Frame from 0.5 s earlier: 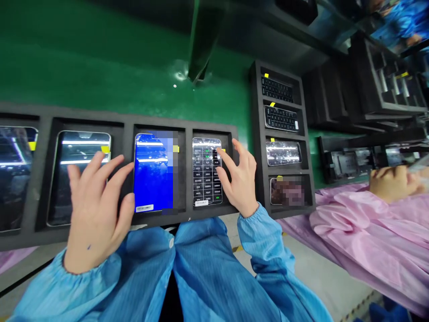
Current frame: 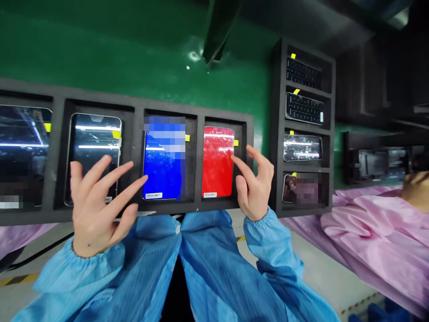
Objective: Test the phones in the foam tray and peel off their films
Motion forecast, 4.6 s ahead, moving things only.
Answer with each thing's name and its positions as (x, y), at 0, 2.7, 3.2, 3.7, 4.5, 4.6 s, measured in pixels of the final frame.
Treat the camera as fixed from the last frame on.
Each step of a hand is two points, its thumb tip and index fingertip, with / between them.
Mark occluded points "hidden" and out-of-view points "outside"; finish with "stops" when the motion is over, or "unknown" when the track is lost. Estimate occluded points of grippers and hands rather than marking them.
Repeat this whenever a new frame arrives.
right hand: (239, 176)/(232, 157) (221, 204)/(208, 195) (223, 205)/(211, 196) (239, 176)/(227, 166) (228, 122)/(223, 134) (239, 127)/(227, 138)

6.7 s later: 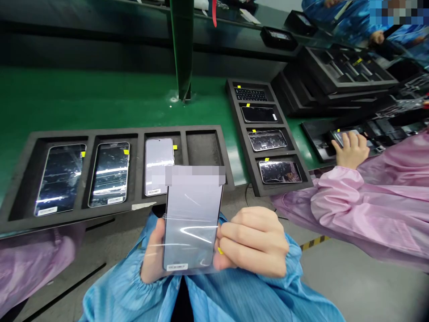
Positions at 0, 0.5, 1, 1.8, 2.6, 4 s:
smartphone: (192, 221) (191, 218) (198, 212) (198, 215) (195, 210) (196, 199)
clear film with yellow tab: (192, 234) (192, 235) (192, 210) (146, 208) (144, 195) (156, 191)
left hand: (167, 216)/(197, 220) (163, 214)/(194, 217) (182, 201)/(213, 207) (177, 203)/(223, 204) (173, 197)/(215, 197) (175, 195)/(216, 199)
right hand: (212, 266)/(219, 245) (218, 269)/(219, 247) (181, 199)/(198, 207) (204, 150)/(187, 162) (197, 145)/(185, 158) (200, 154)/(182, 161)

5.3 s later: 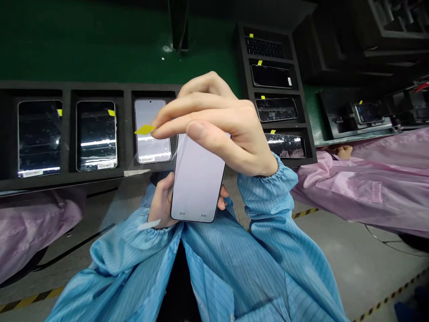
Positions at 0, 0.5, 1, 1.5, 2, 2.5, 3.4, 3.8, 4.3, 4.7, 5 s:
smartphone: (199, 172) (189, 161) (179, 143) (195, 134) (206, 126) stops
clear film with yellow tab: (154, 177) (189, 161) (179, 143) (195, 134) (206, 126) stops
left hand: (177, 163)/(221, 176) (166, 158)/(205, 159) unknown
right hand: (190, 124)/(175, 133) (227, 121)/(215, 123) (177, 186)/(201, 125) (196, 172)/(222, 117) (223, 148)/(249, 112) (215, 157)/(207, 147) (217, 134)/(206, 136) (214, 147)/(205, 150) (207, 128)/(194, 120) (155, 94)/(163, 105) (156, 87)/(160, 102)

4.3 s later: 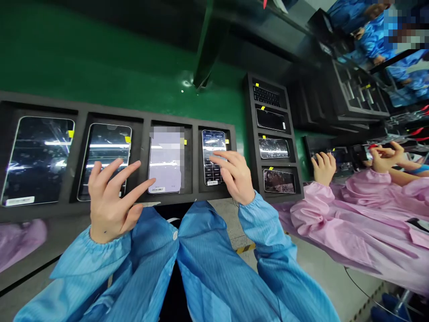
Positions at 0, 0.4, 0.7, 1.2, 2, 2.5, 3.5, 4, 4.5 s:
smartphone: (165, 162) (166, 161) (167, 160) (158, 163) (163, 192) (162, 196) (161, 204) (160, 204) hidden
clear film with yellow tab: (165, 162) (166, 161) (167, 160) (158, 163) (153, 200) (146, 236) (158, 245) (156, 247) (177, 218)
left hand: (141, 209)/(154, 179) (141, 200)/(149, 168) (136, 192)/(142, 162) (107, 159)/(159, 146) (134, 195)/(175, 187) unknown
right hand: (221, 167)/(208, 157) (174, 127)/(176, 134) (177, 122)/(176, 133) (170, 104)/(168, 120) (159, 229)/(172, 228) (162, 281)/(180, 264) (172, 298)/(186, 274) (178, 302)/(190, 282) (126, 222)/(147, 205)

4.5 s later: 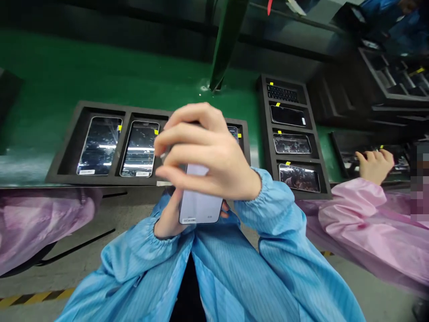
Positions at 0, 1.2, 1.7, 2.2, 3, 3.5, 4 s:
clear film with yellow tab: (191, 183) (150, 176) (151, 176) (160, 187) (201, 176) (177, 200) hidden
right hand: (155, 164)/(169, 167) (199, 139)/(188, 138) (204, 138)/(188, 140) (209, 141)/(189, 145) (218, 174)/(206, 167) (184, 211)/(168, 221) (220, 181)/(221, 163)

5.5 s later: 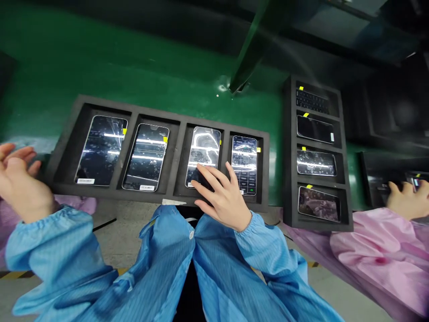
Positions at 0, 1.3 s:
left hand: (203, 218)/(211, 209) (37, 160)/(37, 142)

